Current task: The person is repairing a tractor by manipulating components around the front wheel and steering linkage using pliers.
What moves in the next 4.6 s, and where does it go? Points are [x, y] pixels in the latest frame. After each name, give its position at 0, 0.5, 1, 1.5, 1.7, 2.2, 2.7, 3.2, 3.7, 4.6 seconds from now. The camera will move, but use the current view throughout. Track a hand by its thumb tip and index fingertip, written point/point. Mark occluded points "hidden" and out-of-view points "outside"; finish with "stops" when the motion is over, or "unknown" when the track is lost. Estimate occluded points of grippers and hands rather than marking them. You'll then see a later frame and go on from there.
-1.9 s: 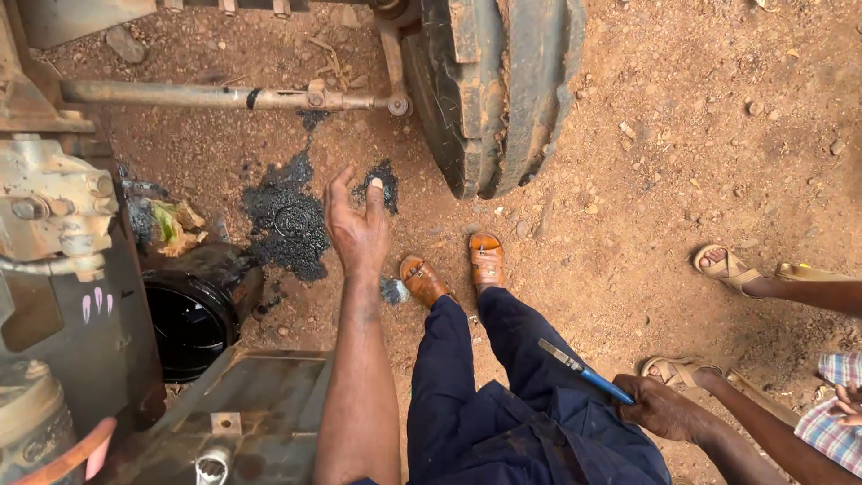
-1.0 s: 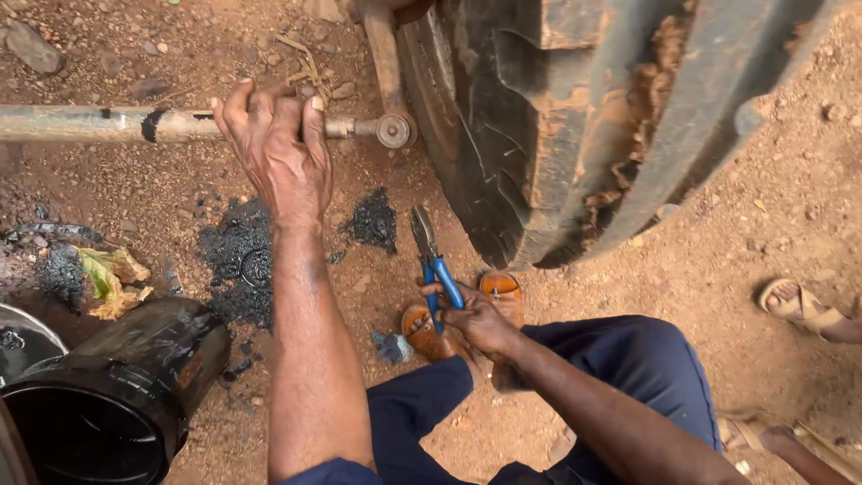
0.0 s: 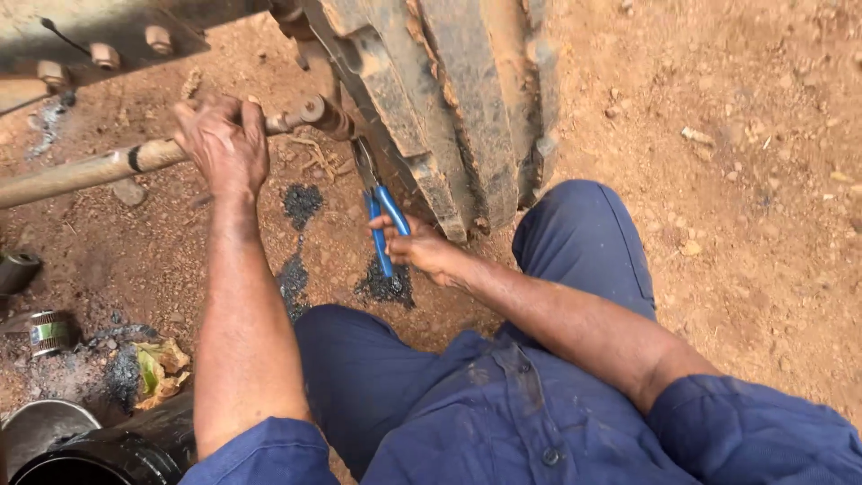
blue-handled pliers: [379, 201] [374, 183] [370, 188] [374, 188] [374, 186] [370, 188] [371, 196] [384, 206] [382, 203] [331, 177]
left hand: [248, 102]/[250, 132] [257, 114]/[259, 132] [251, 118]/[255, 133] [248, 113]/[254, 132] [250, 114]/[253, 131] [247, 112]/[252, 127] [281, 148]/[271, 144] [319, 134]/[337, 127] [329, 135]/[337, 129] [255, 111]/[263, 118]
right hand: [386, 247]/[370, 223] [379, 238]/[364, 209] [374, 234]/[367, 218] [379, 234]/[379, 224] [377, 232]/[380, 222] [374, 235]/[373, 220] [377, 245]/[365, 220] [387, 248]/[378, 227] [384, 243]/[385, 225] [316, 183]/[317, 168]

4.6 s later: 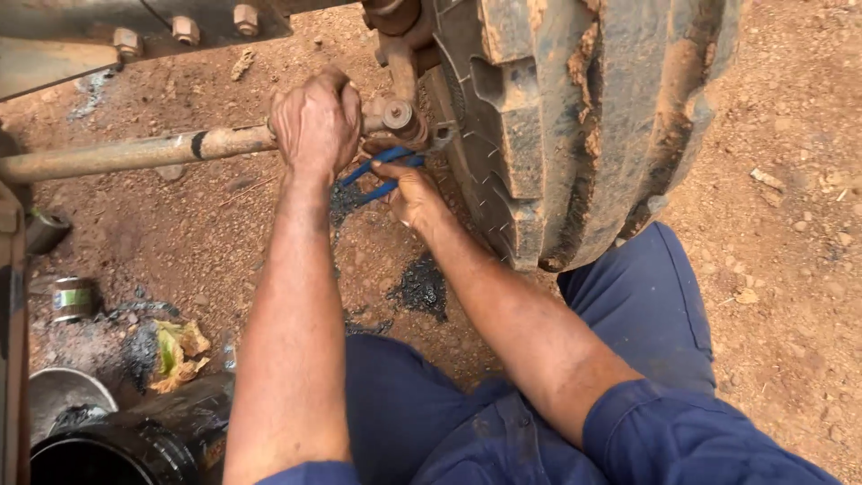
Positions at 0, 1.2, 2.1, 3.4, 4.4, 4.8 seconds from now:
blue-handled pliers: [396, 160] [420, 142] [411, 145] [402, 155] [420, 125] [404, 159]
left hand: [338, 83]/[344, 91] [350, 78]/[347, 92] [351, 73]/[348, 88] [346, 67]/[345, 71] [344, 65]/[342, 79] [352, 66]/[350, 75]
right hand: [381, 164]/[383, 148] [398, 125]/[397, 117] [390, 140]/[394, 121] [377, 163]/[393, 146] [395, 132]/[404, 125] [406, 142]/[432, 127]

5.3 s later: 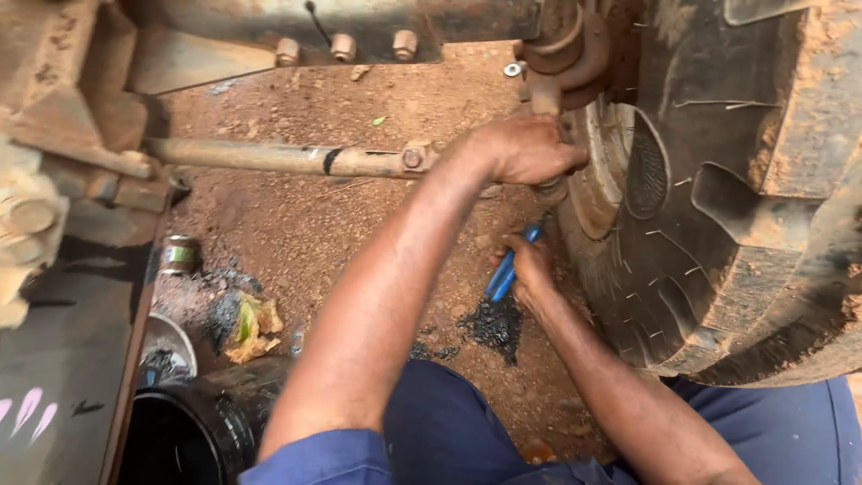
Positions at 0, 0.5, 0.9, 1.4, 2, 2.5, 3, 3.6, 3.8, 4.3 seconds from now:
blue-handled pliers: [520, 251] [528, 248] [526, 261] [536, 294] [541, 302] [532, 274] [536, 257] stops
left hand: [565, 160]/[568, 157] [585, 177]/[604, 130] [574, 147]/[609, 75] [590, 117]/[621, 75] [559, 132]/[580, 115] [534, 92]/[551, 80] [533, 89]/[536, 83] stops
right hand: [506, 237]/[514, 232] [512, 242]/[512, 233] [510, 265]/[515, 257] [532, 331]/[548, 270] [547, 354]/[541, 289] [522, 315]/[535, 261] [532, 310]/[529, 253] [530, 303]/[530, 235] [525, 302]/[519, 239] [525, 280]/[508, 273]

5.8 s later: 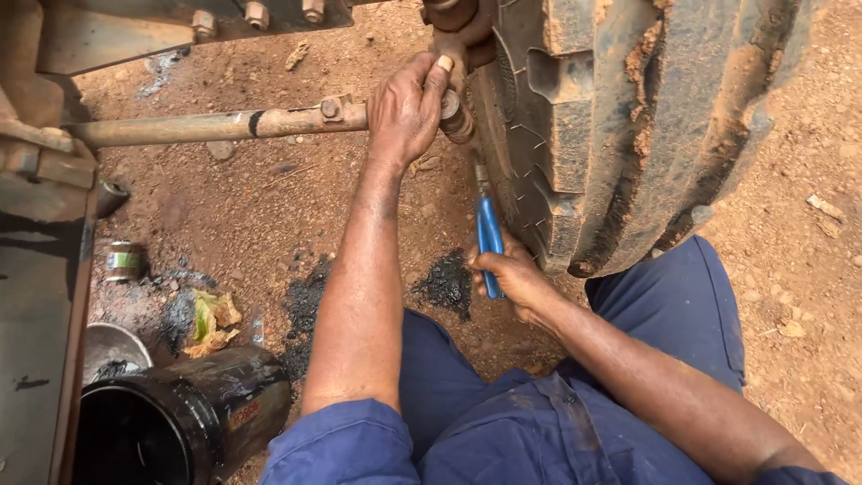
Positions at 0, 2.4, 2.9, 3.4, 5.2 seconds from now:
blue-handled pliers: [486, 220] [768, 19] outside outside [836, 20]
right hand: [474, 261]/[473, 248] outside outside outside [789, 10]/outside

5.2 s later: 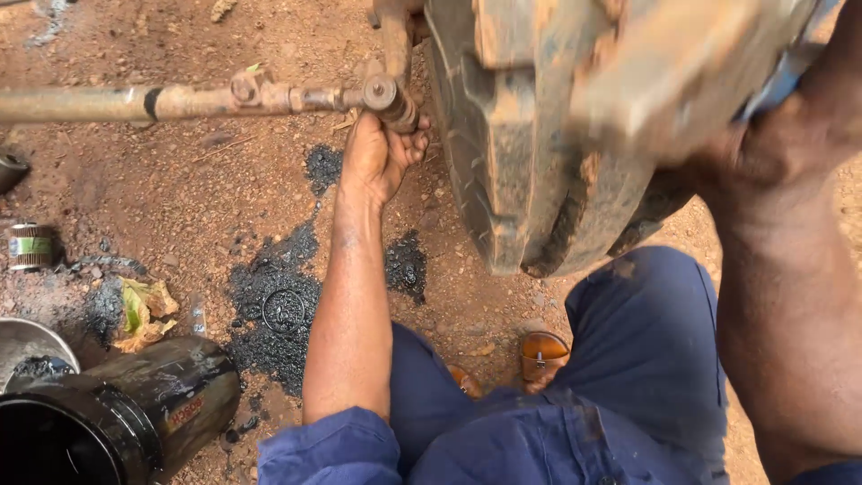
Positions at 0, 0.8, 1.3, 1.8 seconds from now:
blue-handled pliers: [748, 81] outside outside outside
left hand: [385, 99]/[415, 99] [389, 119]/[410, 130] [402, 136]/[407, 133] [400, 160]/[413, 152]

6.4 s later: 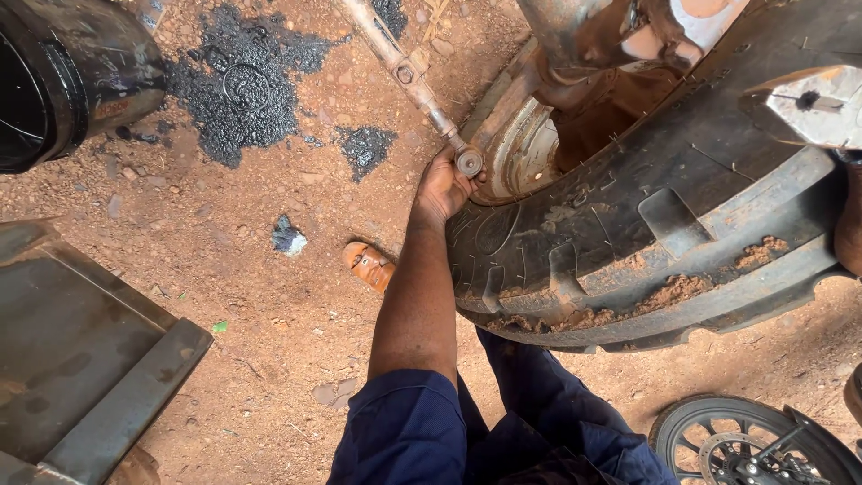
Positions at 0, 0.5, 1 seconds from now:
left hand: [451, 143]/[471, 149] [454, 133]/[477, 150] [455, 124]/[470, 130]

